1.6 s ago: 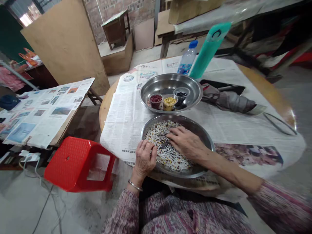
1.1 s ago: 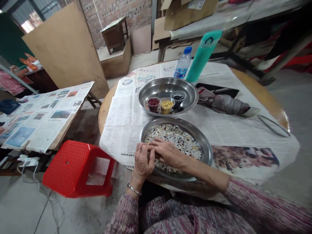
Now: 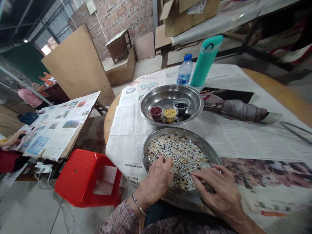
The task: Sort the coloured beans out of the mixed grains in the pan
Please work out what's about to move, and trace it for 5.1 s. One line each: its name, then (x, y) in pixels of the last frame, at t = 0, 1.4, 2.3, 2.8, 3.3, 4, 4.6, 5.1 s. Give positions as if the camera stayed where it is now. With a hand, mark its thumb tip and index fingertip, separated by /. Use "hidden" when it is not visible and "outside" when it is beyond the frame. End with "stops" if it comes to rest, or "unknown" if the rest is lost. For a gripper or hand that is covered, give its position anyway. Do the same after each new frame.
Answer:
left hand: (173, 175)/(175, 166) (185, 171)/(190, 173) (162, 156)/(164, 156) (181, 162)/(185, 164) (173, 177)/(175, 178) (187, 165)/(192, 164) (204, 167)/(211, 169) (178, 152)/(172, 146)
right hand: (194, 175)/(193, 176) (207, 175)/(199, 172) (205, 175)/(199, 171) (205, 174)/(201, 172) (204, 174)/(199, 172) (204, 173)/(200, 171) (215, 177)/(208, 171) (212, 176)/(205, 170)

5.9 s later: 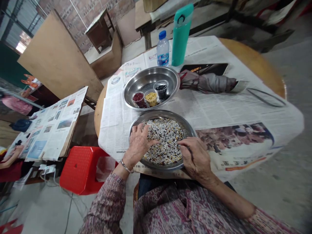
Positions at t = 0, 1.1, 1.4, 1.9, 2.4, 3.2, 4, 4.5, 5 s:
left hand: (154, 138)/(149, 128) (168, 162)/(171, 157) (159, 144)/(165, 142) (145, 152)/(150, 152) (145, 152)/(149, 154) (144, 151)/(149, 152) (142, 152)/(141, 142) (142, 151)/(142, 143) (143, 152)/(139, 141)
right hand: (181, 147)/(177, 145) (182, 147)/(177, 146) (181, 147)/(176, 146) (167, 143)/(165, 136) (164, 140)/(161, 143) (159, 137)/(158, 131) (153, 137)/(154, 139) (157, 141)/(155, 144) (142, 152)/(139, 149)

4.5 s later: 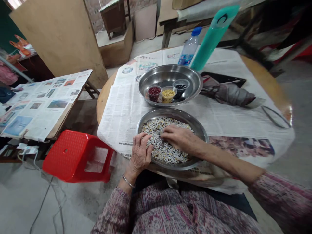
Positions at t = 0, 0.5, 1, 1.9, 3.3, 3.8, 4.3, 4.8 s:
left hand: (150, 145)/(152, 136) (151, 146)/(150, 133) (155, 148)/(155, 152) (154, 147)/(153, 145) (155, 147)/(154, 148) stops
right hand: (165, 138)/(160, 140) (147, 146)/(144, 142) (173, 159)/(173, 165) (170, 126)/(165, 124) (169, 128)/(165, 126) (168, 146)/(165, 149) (169, 137)/(164, 138) (159, 141)/(156, 144)

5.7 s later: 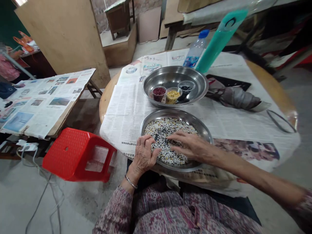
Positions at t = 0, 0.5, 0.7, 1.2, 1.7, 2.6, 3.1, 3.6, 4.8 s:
right hand: (171, 146)/(165, 140) (165, 130)/(160, 128) (150, 137)/(146, 129) (179, 159)/(181, 165) (182, 126)/(176, 126) (171, 124)/(166, 123) (162, 144)/(158, 146) (166, 150)/(161, 151) (158, 92)/(155, 94)

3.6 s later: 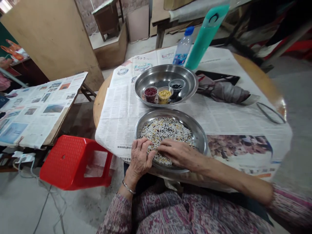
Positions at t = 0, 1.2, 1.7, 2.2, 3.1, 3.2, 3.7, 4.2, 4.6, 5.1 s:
left hand: (153, 150)/(154, 145) (154, 151)/(154, 146) (154, 151)/(155, 146) (154, 151)/(155, 146) (152, 150)/(152, 143) (152, 150)/(152, 143) (153, 149)/(151, 143) (157, 147)/(158, 140) (169, 134)/(170, 126) (173, 139)/(178, 136)
right hand: (162, 152)/(158, 153) (150, 93)/(148, 95) (150, 92)/(149, 94) (148, 95)/(145, 96) (163, 156)/(163, 160) (162, 154)/(160, 157) (152, 147)/(151, 147) (181, 140)/(176, 139) (191, 139)/(183, 136) (192, 138)/(185, 135)

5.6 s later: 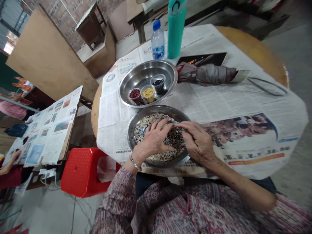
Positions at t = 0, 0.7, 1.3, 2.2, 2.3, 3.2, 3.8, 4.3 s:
left hand: (171, 146)/(175, 126) (164, 152)/(173, 153) (182, 143)/(176, 124) (170, 156)/(171, 152) (168, 144)/(171, 136) (180, 150)/(184, 146) (153, 132)/(156, 130) (157, 143)/(157, 137)

